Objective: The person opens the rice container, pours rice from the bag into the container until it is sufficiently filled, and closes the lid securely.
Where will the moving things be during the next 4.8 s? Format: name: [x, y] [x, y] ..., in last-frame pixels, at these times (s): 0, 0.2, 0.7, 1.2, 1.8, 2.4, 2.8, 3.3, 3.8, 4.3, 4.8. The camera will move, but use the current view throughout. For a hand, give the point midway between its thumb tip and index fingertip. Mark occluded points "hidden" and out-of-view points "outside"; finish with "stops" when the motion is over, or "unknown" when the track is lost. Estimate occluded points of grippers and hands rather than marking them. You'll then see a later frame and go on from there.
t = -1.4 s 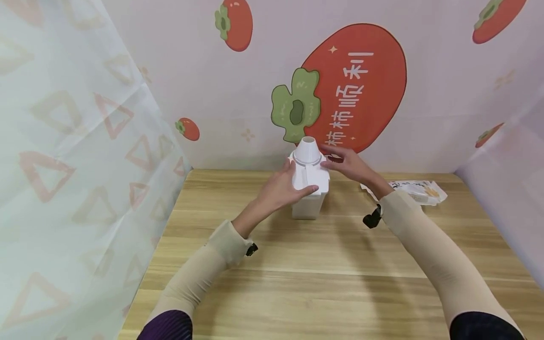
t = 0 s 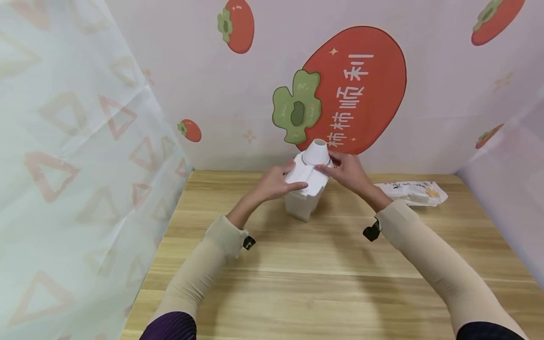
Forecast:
left hand: [301, 173] [297, 172] [289, 169] [288, 173] [287, 176] [284, 170] [284, 170] [284, 170] [287, 169] [295, 173] [300, 175]
right hand: [321, 160] [325, 162] [331, 171] [332, 166] [328, 169] [326, 173] [325, 175] [325, 174] [327, 175] [334, 174] [338, 173]

